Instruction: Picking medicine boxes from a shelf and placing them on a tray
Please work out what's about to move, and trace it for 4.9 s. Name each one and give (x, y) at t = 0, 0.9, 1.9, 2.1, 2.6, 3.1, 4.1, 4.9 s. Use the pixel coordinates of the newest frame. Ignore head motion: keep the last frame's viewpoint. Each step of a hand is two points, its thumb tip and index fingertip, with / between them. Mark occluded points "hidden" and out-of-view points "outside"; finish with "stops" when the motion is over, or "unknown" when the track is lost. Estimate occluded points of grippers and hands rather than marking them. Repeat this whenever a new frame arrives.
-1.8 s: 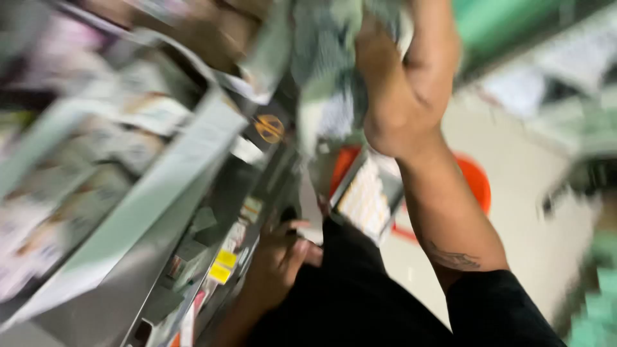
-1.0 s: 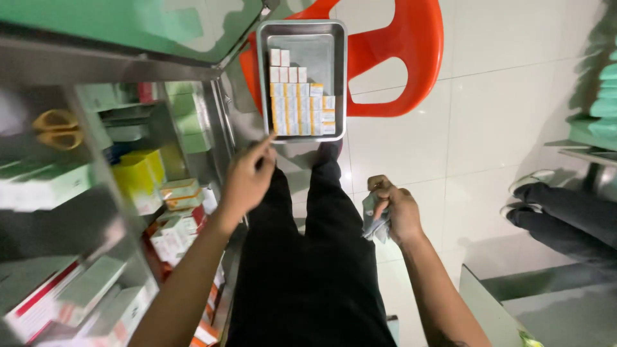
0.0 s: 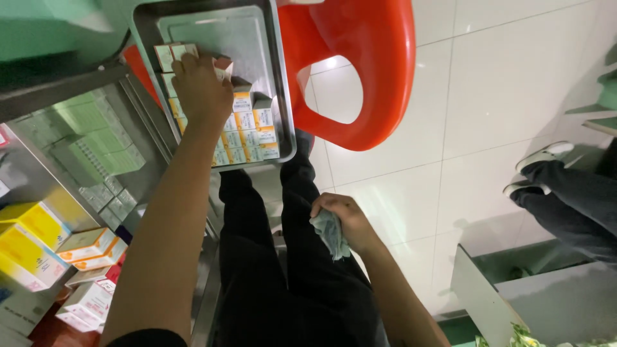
blue and white patterned cloth: (331, 233) outside outside outside outside outside outside outside
white and orange medicine box: (223, 69) (17, 297) outside outside outside outside outside outside
left hand: (226, 80)/(218, 65) outside/(34, 224) outside outside outside outside outside outside
right hand: (324, 204)/(314, 217) outside outside outside outside outside outside outside

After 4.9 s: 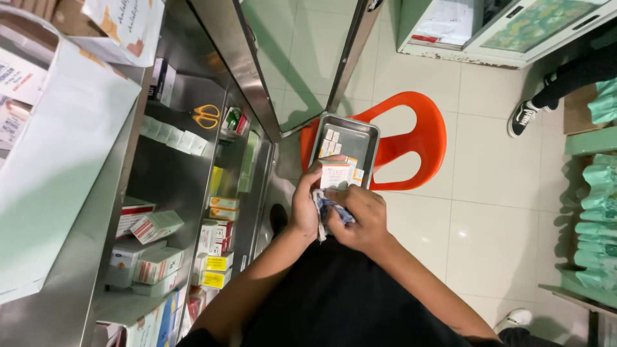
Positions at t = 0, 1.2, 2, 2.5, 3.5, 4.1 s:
blue and white patterned cloth: (332, 210) (352, 202) (360, 196) (337, 206) (345, 200) (353, 194)
left hand: (318, 170)/(339, 154) (328, 167)/(343, 156) (338, 170)/(349, 155) (313, 160)/(335, 147) (319, 158)/(346, 149) (321, 164)/(347, 155)
right hand: (332, 205)/(329, 200) (353, 192)/(354, 181) (359, 182)/(360, 171) (336, 200)/(335, 188) (345, 192)/(346, 183) (350, 183)/(350, 173)

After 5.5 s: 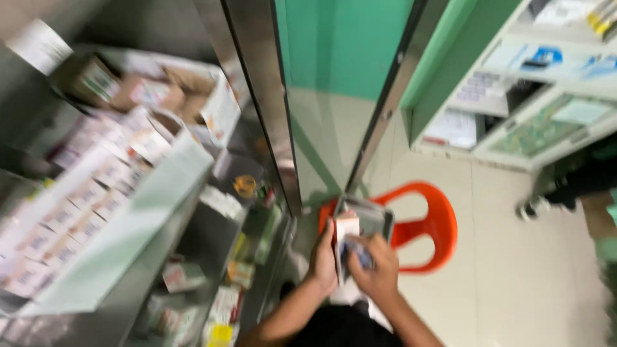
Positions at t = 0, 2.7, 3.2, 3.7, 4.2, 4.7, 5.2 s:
blue and white patterned cloth: (355, 254) hidden hidden hidden (181, 2) (177, 1) (174, 3)
white and orange medicine box: (345, 234) (259, 229) (247, 232) (168, 189) outside outside outside
left hand: (329, 221)/(351, 214) (250, 218)/(257, 207) (234, 228)/(236, 211) (168, 200)/(133, 170) outside outside outside

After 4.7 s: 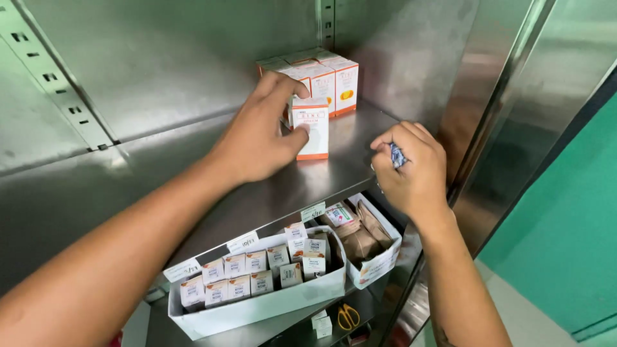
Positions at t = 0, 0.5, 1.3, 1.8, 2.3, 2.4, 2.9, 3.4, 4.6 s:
white and orange medicine box: (310, 129) (305, 125) (299, 126) (303, 124) (319, 124) (328, 118) (346, 103) (348, 99) (350, 99)
left hand: (297, 128)/(305, 99) (283, 120)/(320, 101) (285, 127)/(307, 96) (294, 140)/(304, 92) (308, 141)/(313, 96) (319, 138)/(321, 92) (343, 122)/(344, 78) (343, 118)/(343, 75) (339, 114)/(364, 106)

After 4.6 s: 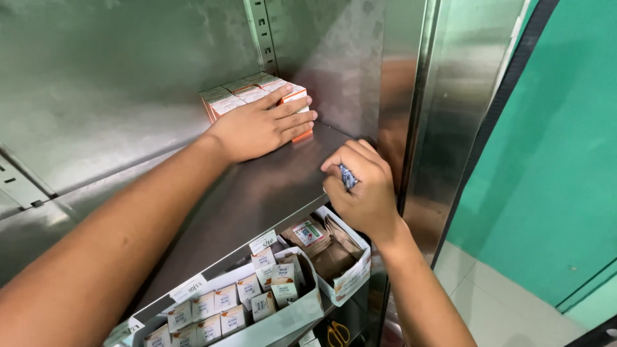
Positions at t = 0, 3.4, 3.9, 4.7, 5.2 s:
blue and white patterned cloth: (347, 177) hidden hidden outside outside
left hand: (289, 129)/(313, 120) outside outside outside outside

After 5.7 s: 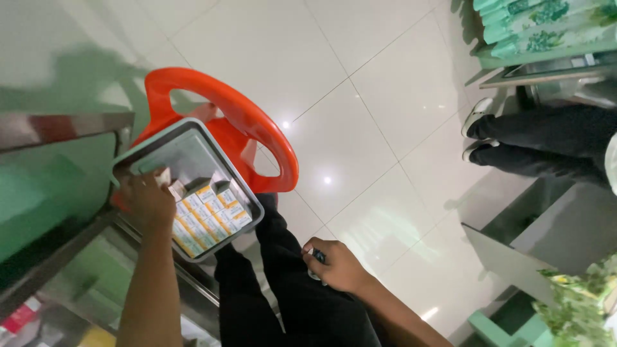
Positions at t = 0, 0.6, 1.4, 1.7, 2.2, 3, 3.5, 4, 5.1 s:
blue and white patterned cloth: (316, 260) (275, 339) outside outside outside outside outside outside outside
white and orange medicine box: (162, 178) (214, 279) (198, 288) (221, 280) (223, 269) (211, 290) (226, 322) (216, 316) (208, 309)
left hand: (164, 186)/(156, 179) (213, 285)/(213, 260) (198, 289)/(223, 279) (206, 288)/(230, 273) (206, 292)/(234, 284) (193, 309)/(208, 291) outside/(229, 308) outside/(215, 303) outside/(214, 330)
right hand: (306, 255)/(305, 258) outside/(276, 325) outside outside outside outside outside outside outside

